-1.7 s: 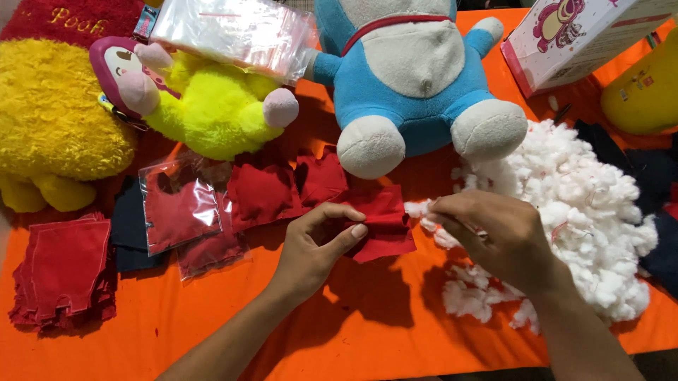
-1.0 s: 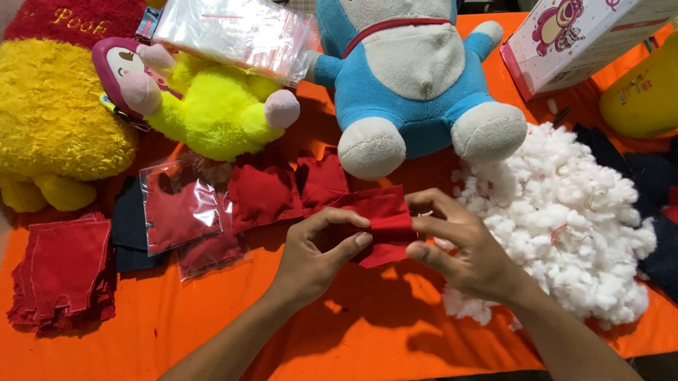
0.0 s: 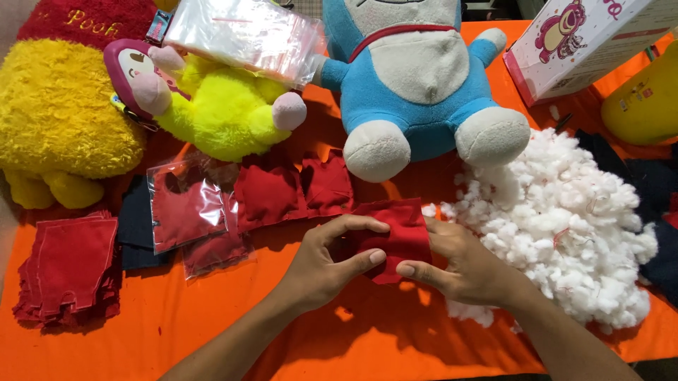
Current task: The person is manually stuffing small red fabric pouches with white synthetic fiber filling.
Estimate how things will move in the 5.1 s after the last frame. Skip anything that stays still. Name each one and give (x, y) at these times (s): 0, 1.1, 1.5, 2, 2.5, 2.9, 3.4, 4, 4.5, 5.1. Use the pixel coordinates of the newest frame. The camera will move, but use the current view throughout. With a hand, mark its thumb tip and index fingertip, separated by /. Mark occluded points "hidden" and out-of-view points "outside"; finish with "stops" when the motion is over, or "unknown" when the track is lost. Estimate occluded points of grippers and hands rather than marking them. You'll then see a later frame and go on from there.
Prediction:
red fabric pouch: (390, 240) (388, 234) (393, 243) (393, 245) (391, 242) (395, 248) (396, 250) (393, 248) (399, 235) (402, 233)
left hand: (384, 253)/(386, 222) (380, 250)/(380, 213) (386, 259)/(387, 215) (387, 261)/(389, 217) (387, 258)/(385, 205) (390, 265)/(394, 218) (390, 267)/(393, 216) (372, 243)/(388, 212) (375, 245)/(392, 215) (383, 259)/(397, 238)
right hand: (400, 266)/(381, 247) (407, 265)/(390, 230) (395, 278)/(387, 260) (395, 279)/(383, 256) (394, 272)/(381, 250) (397, 285)/(380, 255) (398, 288)/(385, 265) (403, 284)/(395, 269) (399, 267)/(398, 264) (402, 262)/(403, 264)

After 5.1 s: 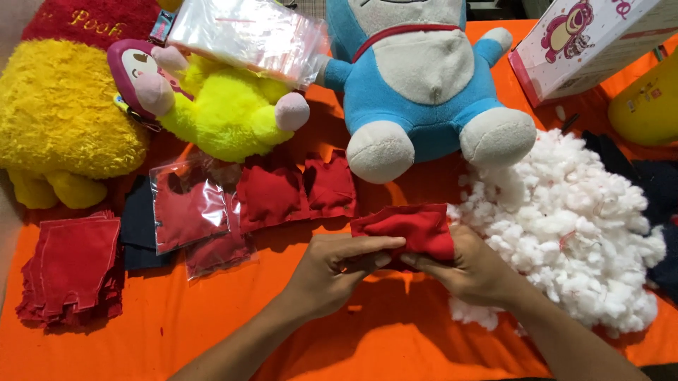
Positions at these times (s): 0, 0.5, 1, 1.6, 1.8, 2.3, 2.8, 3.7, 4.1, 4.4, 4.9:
red fabric pouch: (405, 234) (405, 229) (403, 235) (392, 236) (385, 231) (387, 233) (385, 238) stops
left hand: (386, 260)/(401, 239) (386, 256)/(398, 229) (387, 259)/(396, 224) (382, 246)/(385, 209) (373, 239)/(375, 206) (370, 232)/(378, 210) (369, 233)/(379, 214) (369, 233)/(380, 215) (369, 230)/(377, 205) stops
right hand: (405, 263)/(406, 265) (400, 263)/(401, 245) (401, 264)/(401, 265) (398, 256)/(386, 253) (424, 252)/(409, 233) (429, 224)/(424, 201) (434, 223)/(434, 213) (423, 240)/(408, 228) (421, 232)/(418, 232) (414, 236)/(412, 233) (410, 239)/(406, 236)

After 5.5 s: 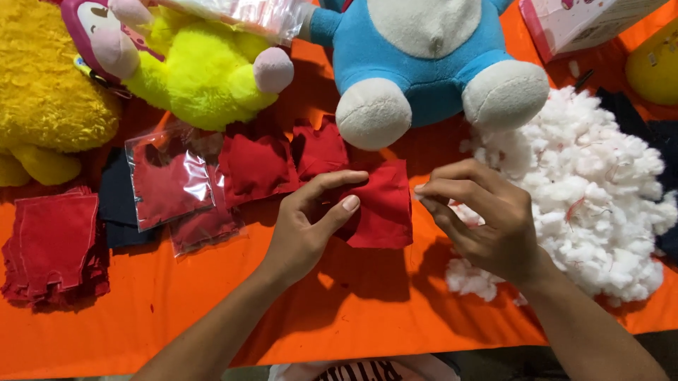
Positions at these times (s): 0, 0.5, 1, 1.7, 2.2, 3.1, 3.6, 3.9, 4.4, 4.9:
red fabric pouch: (373, 204) (371, 199) (380, 207) (383, 208) (387, 205) (391, 202) stops
left hand: (354, 200)/(362, 172) (353, 195)/(360, 167) (373, 221)/(374, 182) (376, 220)/(372, 181) (379, 220)/(395, 194) (380, 227)/(396, 191) (376, 227)/(397, 195) stops
right hand: (424, 194)/(417, 190) (413, 219)/(397, 203) (406, 220)/(391, 212) (404, 234)/(398, 229) (403, 222)/(391, 219) (402, 226)/(402, 237) (402, 238)/(384, 225) (399, 231)/(386, 226) (401, 231)/(407, 239) (401, 229)/(402, 235)

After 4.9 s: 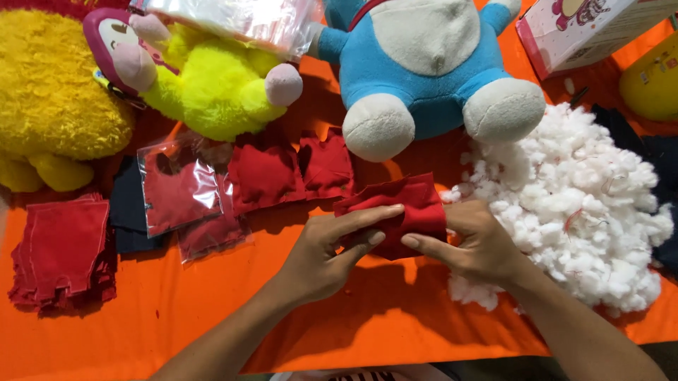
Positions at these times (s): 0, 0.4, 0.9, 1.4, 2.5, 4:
red fabric pouch: (396, 214) (396, 224) (381, 208) (377, 212) (376, 212) (370, 205)
left hand: (383, 233)/(403, 204) (381, 237)/(400, 219) (357, 207)/(374, 188) (366, 212)/(373, 199) (362, 211)/(370, 200) (357, 207)/(366, 198)
right hand: (404, 236)/(404, 242) (405, 252)/(401, 250) (424, 229)/(414, 210) (420, 230)/(414, 222) (418, 207)/(417, 199) (427, 212)/(415, 200)

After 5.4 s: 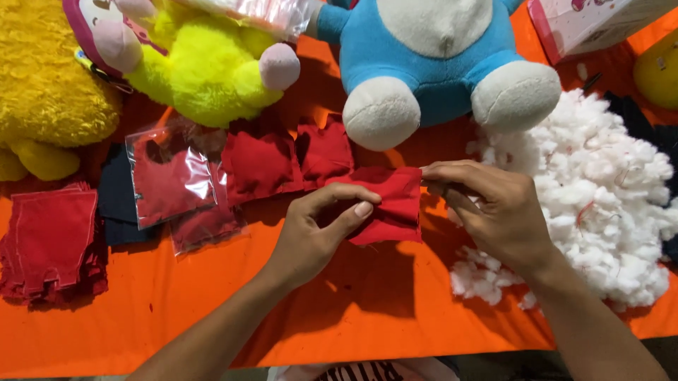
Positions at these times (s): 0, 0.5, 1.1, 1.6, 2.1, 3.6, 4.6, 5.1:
red fabric pouch: (381, 205) (381, 204) (380, 204) (378, 199) (382, 195) (397, 207) (396, 208) (400, 203)
left hand: (369, 204)/(377, 193) (367, 204)/(376, 193) (365, 205)/(376, 201) (365, 201)/(373, 197) (372, 210)/(377, 192) (388, 228)/(411, 202) (373, 226)/(400, 221) (380, 232)/(405, 209)
right hand: (444, 185)/(426, 172) (444, 164)/(431, 159) (475, 162)/(464, 168) (423, 214)/(443, 190) (422, 217)/(411, 206) (410, 230)/(398, 214) (400, 242)/(390, 219) (407, 239)/(399, 212)

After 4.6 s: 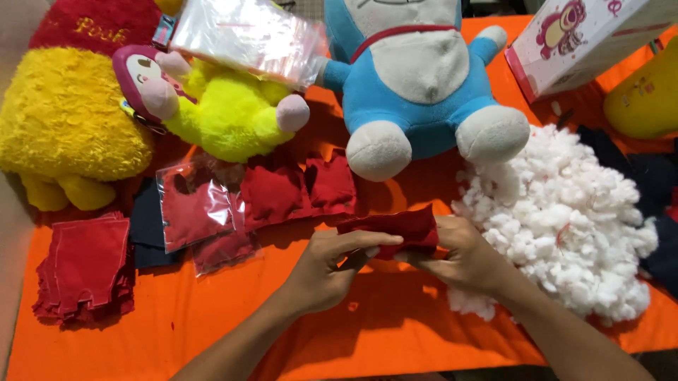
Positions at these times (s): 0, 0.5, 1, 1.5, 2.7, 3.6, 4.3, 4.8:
red fabric pouch: (394, 232) (398, 227) (395, 227) (378, 226) (376, 227) (377, 226) (375, 217) (380, 222)
left hand: (374, 247)/(398, 242) (381, 253)/(401, 233) (378, 250)/(397, 230) (370, 233)/(377, 219) (367, 232)/(374, 222) (368, 232)/(375, 222) (364, 226)/(368, 217) (372, 233)/(375, 215)
right hand: (399, 262)/(389, 242) (405, 260)/(397, 235) (419, 248)/(404, 232) (424, 233)/(417, 229) (442, 227)/(421, 206) (434, 218)/(424, 213) (420, 215)/(419, 207) (410, 248)/(400, 239)

